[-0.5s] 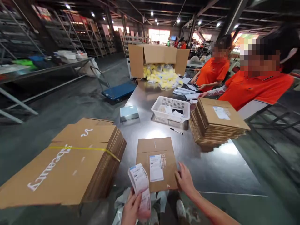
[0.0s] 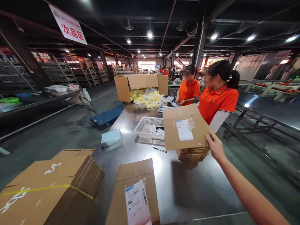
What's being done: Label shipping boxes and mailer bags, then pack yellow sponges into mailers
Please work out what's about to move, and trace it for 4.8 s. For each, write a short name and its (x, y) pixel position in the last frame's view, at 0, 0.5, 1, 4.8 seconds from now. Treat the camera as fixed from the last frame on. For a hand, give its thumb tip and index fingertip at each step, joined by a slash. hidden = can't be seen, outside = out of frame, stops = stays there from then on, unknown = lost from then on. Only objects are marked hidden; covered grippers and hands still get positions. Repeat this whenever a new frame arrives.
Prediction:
strip of shipping labels: outside (161, 220) outside outside
flat cardboard box: (186, 128) (192, 124) (192, 124) hidden
right hand: (204, 135)/(203, 132) (162, 186)/(158, 181) (138, 216)/(139, 218) (163, 220)/(163, 224)

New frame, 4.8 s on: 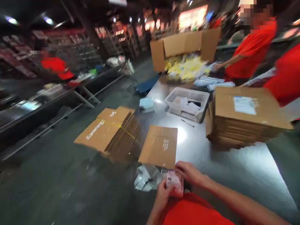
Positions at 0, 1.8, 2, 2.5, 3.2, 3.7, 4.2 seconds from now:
strip of shipping labels: (175, 183) (166, 153) (167, 164) (158, 168) (133, 169) (145, 165) (190, 129)
flat cardboard box: (159, 146) (237, 95) (229, 102) (229, 102) (229, 102) (229, 102) hidden
flat cardboard box: hidden (157, 144) (157, 144) (157, 144) (157, 144) (157, 147) (233, 89)
left hand: (175, 184)/(173, 182) (175, 146)/(174, 149) (170, 156)/(169, 163) (155, 163)/(154, 167) (135, 169)/(138, 172) (143, 171)/(145, 171) (192, 114)/(192, 117)
right hand: (175, 173)/(175, 175) (270, 100)/(270, 96) (221, 115)/(222, 105) (157, 163)/(160, 167) (152, 148)/(156, 140) (170, 158)/(170, 155) (263, 103)/(264, 99)

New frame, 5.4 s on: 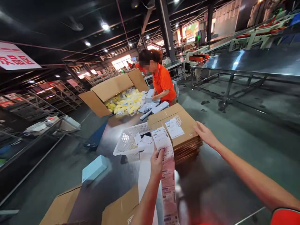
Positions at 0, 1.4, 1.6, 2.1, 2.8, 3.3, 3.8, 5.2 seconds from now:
strip of shipping labels: (166, 166) outside outside outside outside outside outside outside
flat cardboard box: (174, 126) hidden hidden hidden hidden (180, 115) stops
flat cardboard box: (122, 209) (122, 209) (122, 209) (122, 209) (122, 209) outside (185, 207) (166, 217)
left hand: (163, 148)/(164, 146) outside outside outside outside outside outside outside
right hand: (193, 127)/(193, 122) outside outside outside outside (165, 209)/(165, 198) (196, 199)/(199, 195) outside

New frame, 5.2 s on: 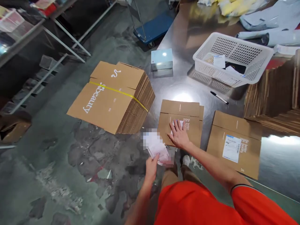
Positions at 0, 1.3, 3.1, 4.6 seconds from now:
strip of shipping labels: (157, 149) (192, 169) (198, 160) (176, 163)
flat cardboard box: hidden (185, 128) hidden (233, 141)
left hand: (160, 152)/(160, 152) (193, 181)/(191, 170) (203, 168)/(200, 167) (175, 168)/(174, 166)
right hand: (168, 132)/(170, 122) (193, 157)/(190, 154) unknown

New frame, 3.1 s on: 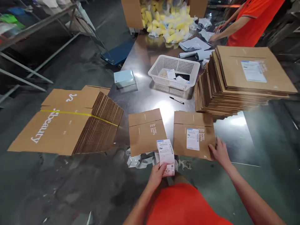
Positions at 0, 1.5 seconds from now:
strip of shipping labels: (166, 157) (154, 168)
left hand: (168, 163)/(170, 163) (152, 173)/(152, 172)

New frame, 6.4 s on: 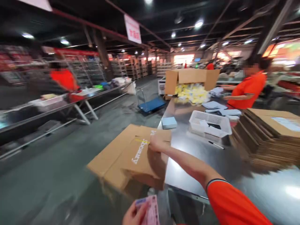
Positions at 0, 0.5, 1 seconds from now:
strip of shipping labels: (148, 211) (185, 199) (222, 188)
bundle of flat boxes with yellow strap: hidden (154, 154) (196, 159)

